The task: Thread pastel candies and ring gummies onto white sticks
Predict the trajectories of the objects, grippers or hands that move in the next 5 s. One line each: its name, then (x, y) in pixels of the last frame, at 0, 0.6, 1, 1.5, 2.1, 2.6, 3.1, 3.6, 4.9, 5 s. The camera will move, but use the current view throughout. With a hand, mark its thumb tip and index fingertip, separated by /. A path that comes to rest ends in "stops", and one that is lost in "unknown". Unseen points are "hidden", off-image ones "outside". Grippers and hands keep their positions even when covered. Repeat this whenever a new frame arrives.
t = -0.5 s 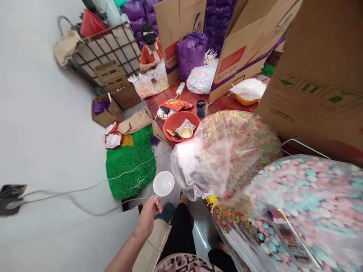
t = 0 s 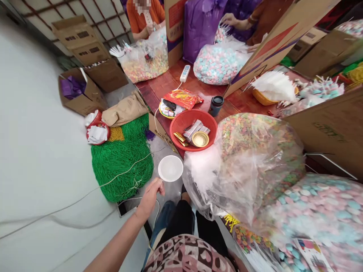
small white bowl: (171, 168) (175, 159) (177, 154) (177, 157) (178, 168) (188, 174) (192, 173) (170, 175) (146, 173) (146, 171)
small round gold dish: (200, 139) (200, 139) (200, 139) (202, 139) (209, 166) (207, 174) (209, 175) (189, 170) (171, 169) (174, 169)
left hand: (162, 180)/(163, 190) (167, 170)/(168, 178) (169, 165)/(169, 173) (168, 169)/(169, 177) (169, 179)/(169, 188) (177, 184)/(176, 195) (181, 182)/(179, 193) (161, 187)/(161, 197) (141, 186)/(142, 194) (141, 183)/(142, 191)

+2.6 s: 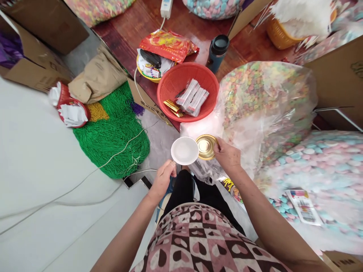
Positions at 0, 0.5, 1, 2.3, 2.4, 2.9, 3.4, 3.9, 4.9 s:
small white bowl: (185, 150) (190, 149) (164, 155) (134, 156) (133, 153) (146, 137) (181, 105) (196, 93) (196, 96)
small round gold dish: (206, 147) (208, 147) (186, 145) (165, 146) (168, 146) (201, 143) (209, 142) (205, 140) (205, 140)
left hand: (173, 162)/(174, 174) (177, 160)/(177, 171) (155, 168)/(158, 178) (132, 170)/(135, 177) (130, 167)/(134, 175) (142, 151)/(144, 159) (173, 118)/(173, 126) (190, 101)/(187, 108) (189, 103)/(189, 106)
right hand: (216, 144)/(214, 140) (220, 144)/(217, 141) (195, 140)/(193, 136) (171, 139)/(171, 139) (174, 139)/(175, 139) (210, 140)/(207, 135) (219, 140)/(217, 136) (215, 138)/(211, 135) (214, 139)/(210, 136)

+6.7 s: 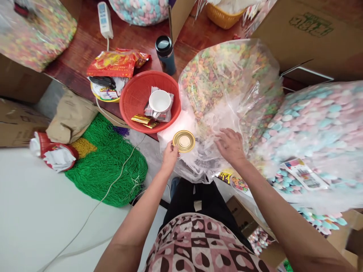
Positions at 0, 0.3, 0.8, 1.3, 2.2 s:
small round gold dish: (184, 141) (184, 141) (187, 132) (186, 136) (201, 134)
left hand: (178, 144)/(177, 140) (177, 144)/(176, 140) (178, 141)/(177, 135) (158, 168)/(156, 161) (193, 159)/(190, 148)
right hand: (215, 142)/(214, 138) (217, 141)/(213, 139) (233, 127)/(228, 128) (189, 134)/(194, 125) (205, 129)/(206, 124)

